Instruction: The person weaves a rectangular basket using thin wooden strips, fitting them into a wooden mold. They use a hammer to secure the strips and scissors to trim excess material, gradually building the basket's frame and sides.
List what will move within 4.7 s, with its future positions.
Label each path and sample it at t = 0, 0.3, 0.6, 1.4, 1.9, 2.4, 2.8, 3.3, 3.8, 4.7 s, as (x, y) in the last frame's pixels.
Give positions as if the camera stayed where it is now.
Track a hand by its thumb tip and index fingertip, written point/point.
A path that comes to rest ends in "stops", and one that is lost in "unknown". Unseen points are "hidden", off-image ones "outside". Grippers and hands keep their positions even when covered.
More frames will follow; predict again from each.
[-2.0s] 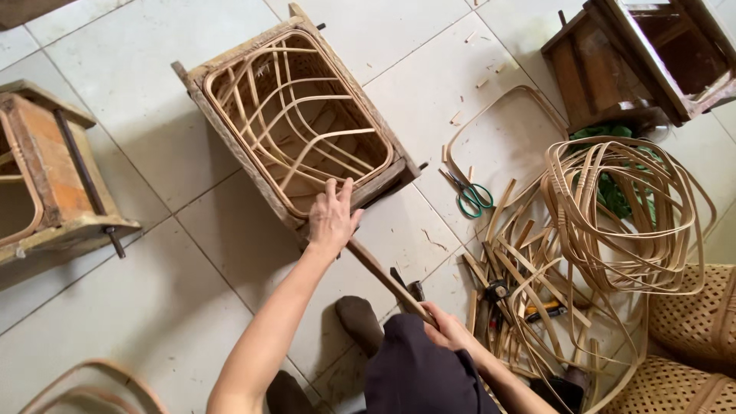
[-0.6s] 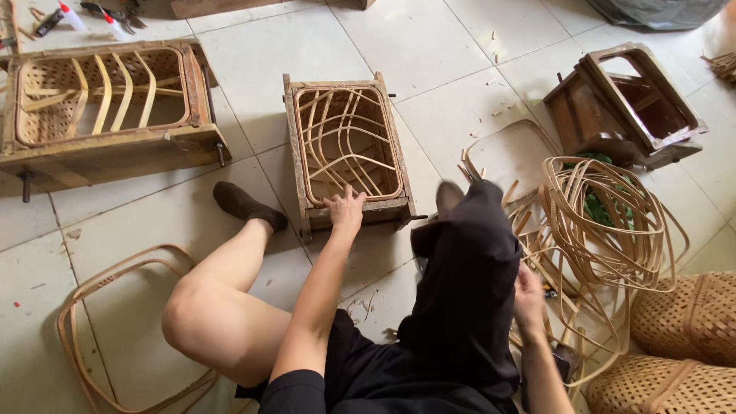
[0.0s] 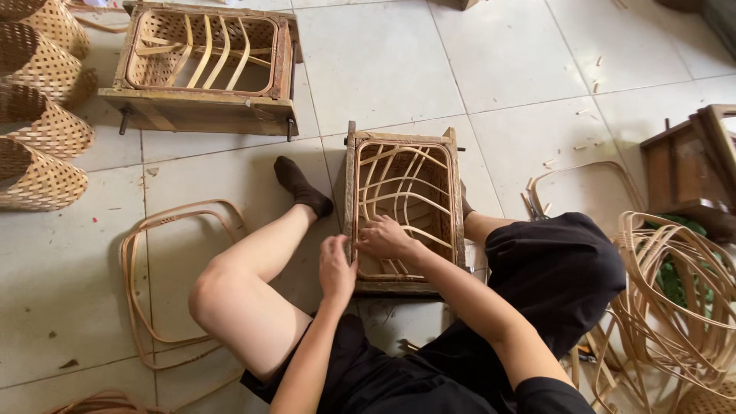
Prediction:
wooden mold holding a woven basket: (404, 214) (404, 214) (404, 214) (402, 214) (402, 225) stops
bunch of wide bent bamboo strips: (403, 198) (403, 198) (404, 224) (406, 190) (404, 188) (407, 198) (404, 151) (403, 161) (427, 200) (414, 188)
left hand: (356, 261)/(346, 240) (354, 275)/(330, 245) (352, 274)/(333, 245) (361, 261)/(332, 235) (355, 220)/(333, 214) stops
right hand: (352, 247)/(361, 233) (346, 258)/(358, 253) (345, 259)/(362, 254) (352, 206)/(355, 206) (350, 205)/(366, 201) (352, 216)/(363, 213) (370, 182)/(363, 173) (365, 179)/(367, 176) (413, 163)/(415, 175) (402, 168)/(404, 163)

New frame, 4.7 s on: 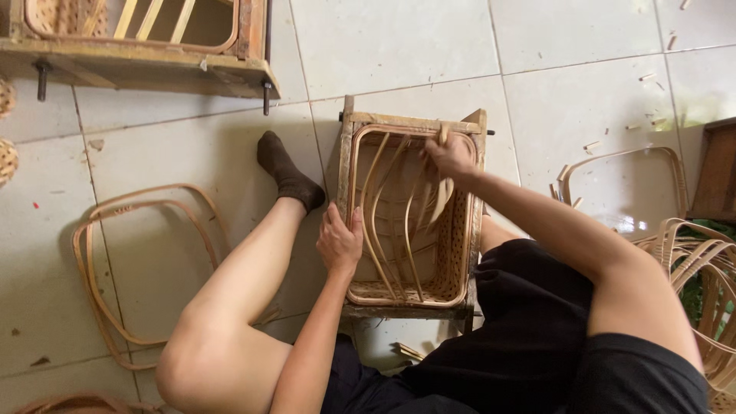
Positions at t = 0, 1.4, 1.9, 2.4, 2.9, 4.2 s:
bunch of wide bent bamboo strips: (439, 178) (399, 194) (353, 177) (378, 79) outside hidden
pair of long curved bamboo strips: hidden (387, 253) (387, 253) (387, 253) (387, 253) (378, 195)
left hand: (357, 206)/(332, 198) (372, 206)/(347, 178) (363, 156)/(360, 143) (384, 128)/(348, 103) (378, 143)/(348, 98) (368, 213)/(355, 177)
right hand: (427, 144)/(430, 135) (372, 153)/(371, 153) (369, 201)/(374, 122) (422, 97)/(423, 94) outside (369, 191)/(378, 161)

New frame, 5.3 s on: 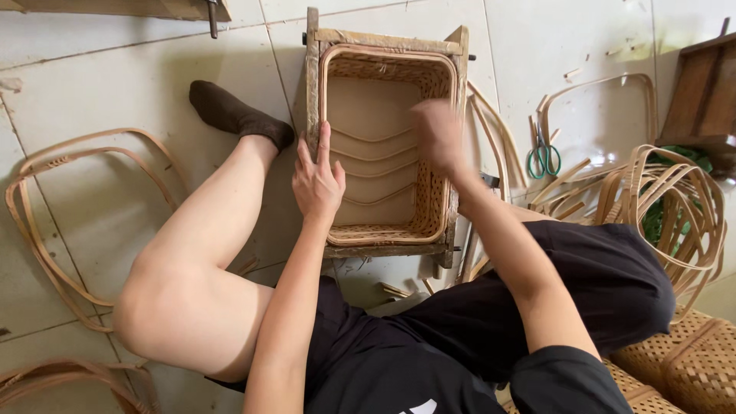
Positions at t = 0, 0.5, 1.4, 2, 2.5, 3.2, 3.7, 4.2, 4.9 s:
bunch of thin bamboo sticks: (373, 164) (373, 163) (390, 173) (370, 154) (376, 155) (386, 171) (373, 132) (397, 132) (509, 185)
left hand: (336, 164)/(324, 123) (341, 164)/(329, 123) (343, 165)/(331, 124) (342, 165)/(330, 125) (331, 166)/(333, 127) (333, 167)/(335, 128) (333, 151)/(331, 126) (329, 156)/(322, 127) (404, 209)/(405, 186)
right hand: (437, 134)/(426, 125) (364, 210)/(359, 205) (362, 186)/(360, 181) (352, 173)/(353, 168) (363, 168)/(360, 161) (366, 184)/(367, 181) (356, 151)/(357, 148) (407, 161)/(402, 150) (479, 165)/(482, 160)

